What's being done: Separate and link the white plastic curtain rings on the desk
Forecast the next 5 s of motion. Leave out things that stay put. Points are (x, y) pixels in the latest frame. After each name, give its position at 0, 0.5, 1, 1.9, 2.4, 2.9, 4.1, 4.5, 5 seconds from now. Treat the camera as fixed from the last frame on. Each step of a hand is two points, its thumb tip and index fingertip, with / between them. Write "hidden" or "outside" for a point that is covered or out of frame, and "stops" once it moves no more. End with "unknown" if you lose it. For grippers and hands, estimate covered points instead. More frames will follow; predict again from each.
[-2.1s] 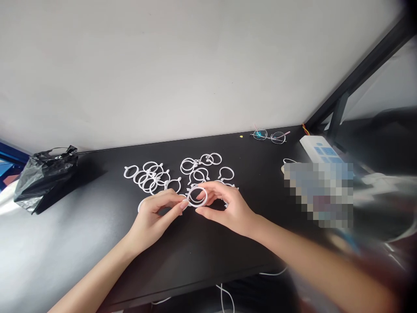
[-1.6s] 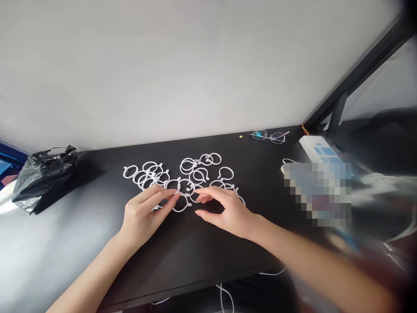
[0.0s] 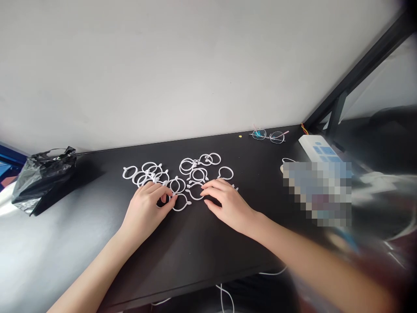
white plastic curtain ring: (197, 191) (197, 195) (198, 198) (203, 190) (198, 201) (195, 206) (201, 203) stops
left hand: (174, 195)/(172, 199) (175, 196)/(173, 200) (176, 197)/(175, 200) (177, 198)/(175, 200) (190, 217)/(193, 191) (188, 216)/(194, 216) (186, 213)/(193, 211) (188, 214)/(198, 214) (189, 213)/(199, 210)
right hand: (207, 199)/(201, 199) (208, 198)/(199, 202) (202, 206)/(199, 206) (204, 198)/(202, 202) (197, 217)/(202, 216) (198, 213)/(196, 215) (197, 215)/(193, 198) (197, 220)/(197, 198) (198, 219)/(200, 196)

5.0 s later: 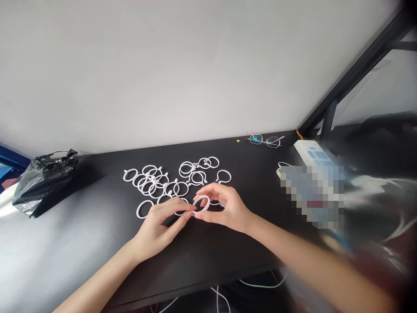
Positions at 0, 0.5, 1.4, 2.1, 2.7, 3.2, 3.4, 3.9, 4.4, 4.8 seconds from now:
white plastic curtain ring: (199, 178) (199, 178) (199, 178) (199, 178) (199, 178) (199, 178) (200, 174) (204, 192) (210, 182) (210, 176)
white plastic curtain ring: (195, 180) (195, 180) (195, 180) (195, 180) (195, 180) (195, 180) (197, 177) (202, 194) (210, 186) (208, 184)
left hand: (188, 214)/(197, 211) (190, 214)/(199, 211) (187, 213)/(195, 212) (184, 209)/(190, 208) (158, 185)/(157, 187) (182, 203)/(188, 192) (178, 202)/(186, 190) (171, 197)/(175, 199) (171, 196)/(177, 198) (172, 199)/(179, 200)
right hand: (197, 219)/(198, 198) (197, 217)/(193, 199) (197, 216)/(192, 199) (196, 218)/(192, 189) (200, 207)/(192, 201) (199, 206)/(192, 194) (197, 203)/(190, 184) (206, 197)/(203, 201) (208, 188)/(209, 194) (211, 179)/(209, 184)

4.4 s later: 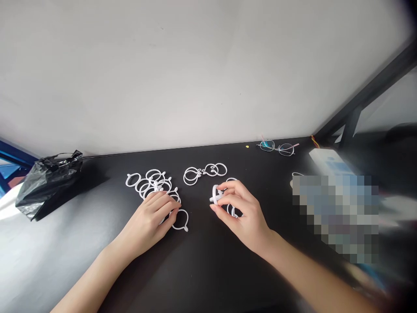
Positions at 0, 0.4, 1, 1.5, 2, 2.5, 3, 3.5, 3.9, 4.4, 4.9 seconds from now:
white plastic curtain ring: (217, 195) (217, 188) (211, 197) (199, 235) (194, 227) (192, 235) (177, 204) stops
white plastic curtain ring: (217, 199) (215, 198) (202, 206) (202, 206) (202, 206) (202, 206) (202, 206) (202, 209) (205, 215) (202, 214) (199, 219)
left hand: (173, 210)/(180, 211) (174, 213)/(182, 213) (179, 216)/(185, 201) (195, 241)/(204, 225) (191, 236)/(198, 219) (193, 242)/(198, 223) (180, 212)/(180, 197) (180, 210)/(180, 195) (180, 210)/(182, 198) (191, 230)/(200, 218) (193, 231)/(196, 232)
right hand: (216, 204)/(217, 211) (219, 196)/(217, 200) (211, 209)/(205, 209) (204, 238)/(203, 236) (198, 233)/(198, 232) (204, 236)/(199, 237) (204, 227)/(195, 215) (202, 230)/(197, 230) (204, 226)/(201, 230) (203, 222)/(200, 229) (198, 234)/(200, 232)

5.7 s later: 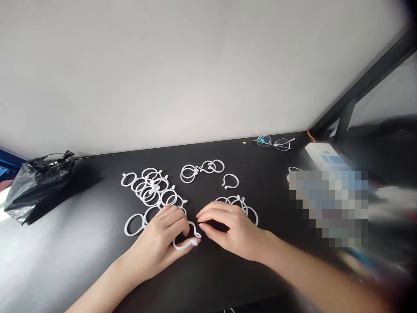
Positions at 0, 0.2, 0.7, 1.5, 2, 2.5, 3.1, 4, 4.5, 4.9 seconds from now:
white plastic curtain ring: (185, 236) (193, 229) (192, 230) (189, 227) (190, 228) (189, 228) (189, 224) (183, 214) (173, 204) (179, 210)
left hand: (193, 235)/(184, 240) (196, 237)/(192, 233) (198, 239)/(194, 233) (191, 232)/(196, 215) (193, 234)/(195, 219) (194, 233)/(196, 220) (193, 232)/(196, 217) (188, 218)/(189, 203) (180, 205)/(179, 195) (190, 188)/(191, 183)
right hand: (204, 226)/(197, 226) (203, 229)/(194, 221) (200, 235)/(195, 234) (201, 235)/(192, 234) (202, 234)/(185, 225) (203, 233)/(185, 223) (203, 229)/(193, 213) (209, 218)/(203, 204) (210, 221)/(202, 210) (211, 226)/(202, 219)

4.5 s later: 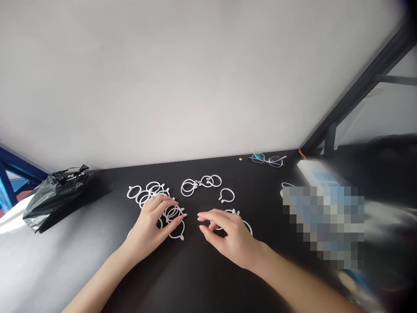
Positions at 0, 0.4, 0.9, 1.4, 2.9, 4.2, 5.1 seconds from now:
white plastic curtain ring: (188, 189) (187, 190) (186, 191) (186, 195) (204, 227) hidden hidden
white plastic curtain ring: (189, 185) (189, 185) (189, 185) (189, 185) (189, 185) (189, 185) (198, 193)
left hand: (179, 215)/(178, 206) (188, 200)/(189, 196) (191, 193)/(187, 185) (192, 196)/(192, 188) (204, 239)/(206, 217) (197, 202)/(198, 187) (207, 200)/(206, 189)
right hand: (204, 228)/(197, 218) (205, 233)/(197, 226) (205, 237)/(196, 231) (203, 241)/(195, 235) (208, 227)/(203, 224) (211, 223)/(203, 221) (208, 226)/(201, 230)

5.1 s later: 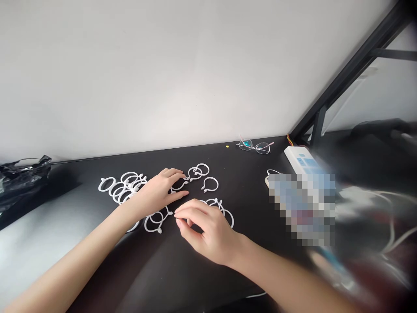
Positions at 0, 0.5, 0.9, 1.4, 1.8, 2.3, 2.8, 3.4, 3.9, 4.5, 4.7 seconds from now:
white plastic curtain ring: (179, 183) (175, 186) (180, 199) (170, 207) (179, 224) hidden hidden hidden hidden hidden hidden
white plastic curtain ring: (203, 170) (203, 170) (203, 170) (203, 170) (203, 170) (203, 170) (203, 170) (203, 170) (203, 170) (200, 172) (188, 164)
left hand: (188, 190)/(188, 179) (184, 191)/(187, 178) (191, 208)/(197, 197) (192, 214)/(185, 213) (199, 217)/(195, 221) (88, 156)/(120, 186) (126, 137)/(123, 175) (152, 127)/(142, 166) (176, 160)/(165, 171) (171, 190)/(178, 176) (181, 179)/(180, 161)
right hand: (182, 220)/(174, 223) (193, 202)/(188, 194) (192, 203)/(188, 202) (188, 217)/(191, 216) (198, 221)/(199, 235) (84, 156)/(139, 196) (135, 129)/(161, 168) (146, 115)/(172, 162) (204, 162)/(208, 159) (204, 169)/(203, 170) (187, 161)/(188, 163)

